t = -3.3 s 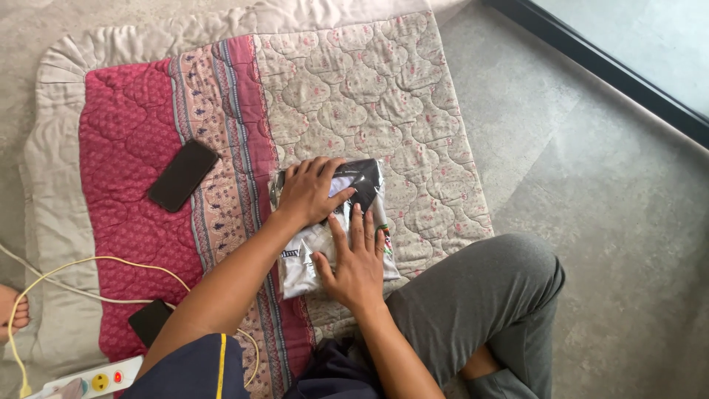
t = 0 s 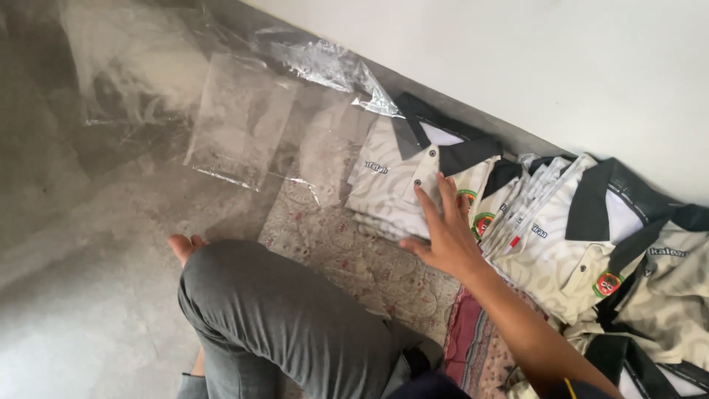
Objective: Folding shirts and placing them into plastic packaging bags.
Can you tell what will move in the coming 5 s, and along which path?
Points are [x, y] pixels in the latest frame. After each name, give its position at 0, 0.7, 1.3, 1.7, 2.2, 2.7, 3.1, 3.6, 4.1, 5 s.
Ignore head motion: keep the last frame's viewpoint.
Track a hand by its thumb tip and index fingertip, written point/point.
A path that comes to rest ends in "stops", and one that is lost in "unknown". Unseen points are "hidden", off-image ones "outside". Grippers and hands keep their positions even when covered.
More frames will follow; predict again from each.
white polo shirt with black collar: [419, 172] [417, 163] [439, 165] [421, 176] [423, 207] [415, 218] [417, 223] [399, 210] outside outside
right hand: [401, 243]/[418, 188] [416, 244]/[412, 229] [422, 235]/[411, 222] [469, 207]/[456, 206] [471, 240]/[473, 223] [469, 197]/[471, 199] [466, 209]/[480, 192] [460, 191]/[473, 169] [23, 301]/[19, 267] [43, 354]/[22, 322]

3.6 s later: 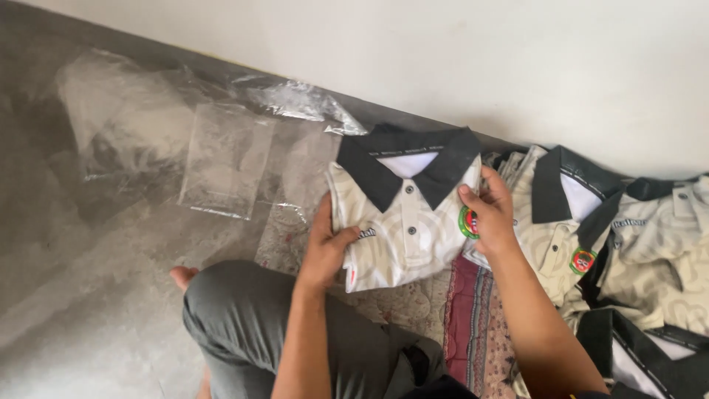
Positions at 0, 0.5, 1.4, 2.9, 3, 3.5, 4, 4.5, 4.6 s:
white polo shirt with black collar: [405, 208] [27, 383] outside outside outside outside outside outside outside
left hand: [356, 237]/[338, 190] outside outside outside outside outside outside outside outside
right hand: [458, 190]/[468, 171] [73, 283]/[70, 253] [51, 364]/[33, 331] [24, 390]/[38, 372] [20, 394]/[37, 374] [40, 398]/[37, 369] [28, 375]/[29, 347] outside outside

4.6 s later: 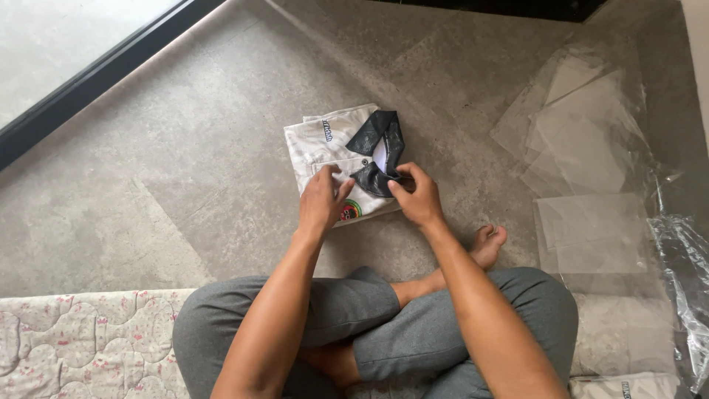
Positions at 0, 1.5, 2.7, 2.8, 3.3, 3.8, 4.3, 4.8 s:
white polo shirt with black collar: [347, 164] [362, 169] [380, 189] [376, 186] [373, 191] [372, 195] [373, 196] [361, 196]
left hand: [352, 182]/[338, 175] [305, 186]/[304, 177] [277, 198]/[264, 195] [270, 203]/[261, 199] [290, 192]/[285, 173] [341, 195]/[345, 181] [336, 189]/[334, 189] [318, 183]/[319, 176]
right hand: [390, 184]/[395, 172] [408, 197]/[404, 182] [468, 204]/[471, 191] [457, 197]/[457, 179] [407, 210]/[406, 177] [410, 208]/[409, 177] [401, 201]/[401, 179] [391, 206]/[394, 183]

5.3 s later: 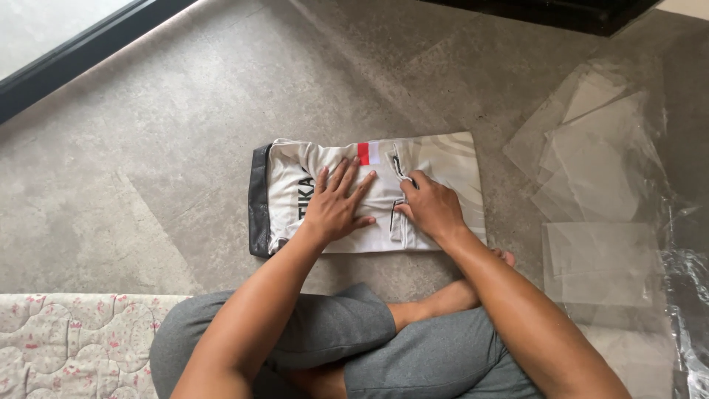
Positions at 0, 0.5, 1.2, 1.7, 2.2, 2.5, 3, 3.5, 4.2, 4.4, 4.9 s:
white polo shirt with black collar: [368, 195] [368, 193] [380, 193] [353, 196] [347, 192] [350, 191] [353, 195] [363, 191] stops
left hand: [376, 220]/[373, 172] [363, 218]/[363, 174] [315, 199]/[281, 150] [264, 207]/[232, 155] [269, 188]/[226, 151] [272, 188]/[227, 151] [272, 194]/[231, 153] [227, 222]/[205, 210] [213, 244]/[213, 226] [203, 245]/[207, 233] [194, 245]/[204, 234]
right hand: [403, 210]/[406, 187] [420, 189]/[420, 183] [527, 177]/[535, 174] [509, 192]/[509, 177] [446, 202]/[440, 191] [517, 209]/[525, 212] [480, 213]/[490, 184] [495, 207]/[514, 177] [513, 227]/[523, 224] [515, 227]/[518, 228] [511, 226]/[516, 226]

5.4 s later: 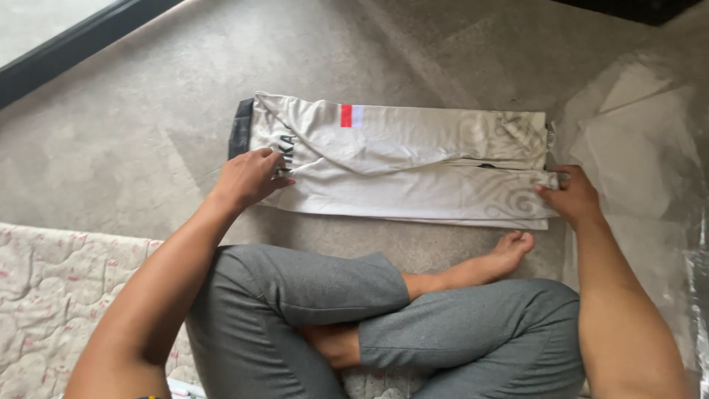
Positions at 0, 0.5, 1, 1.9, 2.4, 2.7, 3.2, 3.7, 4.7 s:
white polo shirt with black collar: [392, 162] [390, 161] [386, 161] [375, 174] [374, 175] [372, 176] [374, 180] [375, 174] [372, 181]
left hand: [291, 182]/[279, 167] [288, 167]/[284, 164] [288, 162]/[282, 152] [304, 171]/[306, 146] [330, 166]/[327, 165] [317, 162]/[313, 142] [276, 138]/[265, 148] [280, 132]/[273, 134] [258, 130]/[233, 118]
right hand: [541, 193]/[560, 173] [550, 185]/[555, 179] [543, 185]/[551, 179] [519, 168]/[534, 164] [533, 173]/[540, 163] [521, 178]/[539, 161] [516, 176]/[528, 175] [528, 167]/[537, 161] [517, 184]/[527, 195]

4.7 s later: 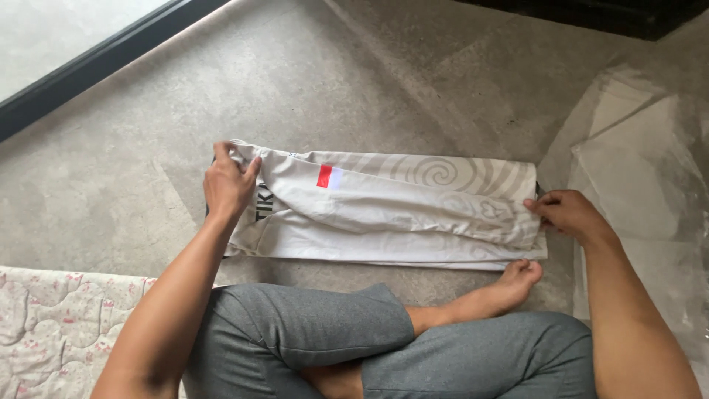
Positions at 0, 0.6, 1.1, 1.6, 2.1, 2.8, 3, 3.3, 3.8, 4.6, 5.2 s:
left hand: [260, 161]/[234, 150] [243, 154]/[226, 141] [226, 153]/[216, 146] [226, 148]/[204, 141] [248, 160]/[218, 139] [245, 167]/[219, 142] [249, 171]/[222, 146] [250, 168]/[222, 143] [240, 149]/[239, 144] [223, 146]/[219, 144] [240, 171]/[239, 163]
right hand: [526, 204]/[537, 215] [533, 194]/[544, 191] [545, 186]/[551, 183] [529, 194]/[558, 167] [527, 206]/[554, 153] [535, 218]/[555, 171] [529, 221]/[550, 178] [530, 218]/[556, 178] [526, 165]/[524, 157] [535, 177]/[540, 169] [493, 211]/[493, 201]

